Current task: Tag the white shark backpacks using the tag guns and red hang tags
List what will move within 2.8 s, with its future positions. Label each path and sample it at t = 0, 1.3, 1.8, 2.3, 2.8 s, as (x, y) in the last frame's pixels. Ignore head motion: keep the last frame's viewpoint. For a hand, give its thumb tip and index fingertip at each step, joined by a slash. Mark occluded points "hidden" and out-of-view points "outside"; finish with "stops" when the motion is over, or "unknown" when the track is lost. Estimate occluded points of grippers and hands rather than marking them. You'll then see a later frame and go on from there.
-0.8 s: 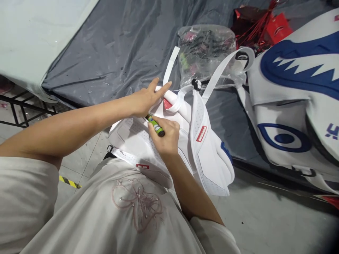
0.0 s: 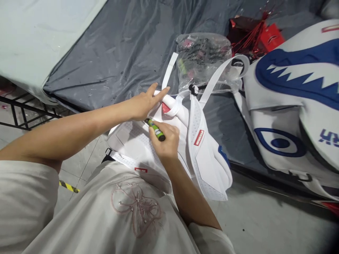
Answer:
white shark backpack: (169, 147) (164, 147) (162, 170) (160, 160) (157, 156)
green and black pen-shaped tool: (156, 130) (219, 95) (228, 149) (166, 134) (154, 132)
small black and red tag: hidden (211, 92) (192, 138) (153, 132) hidden
left hand: (140, 113)/(166, 91) (143, 113)/(163, 92) (189, 133)/(187, 131) (137, 135)/(141, 133) (138, 134)/(134, 119)
right hand: (151, 129)/(150, 126) (218, 98)/(212, 99) (204, 139)/(196, 136) (170, 136)/(159, 131) (159, 132)/(156, 134)

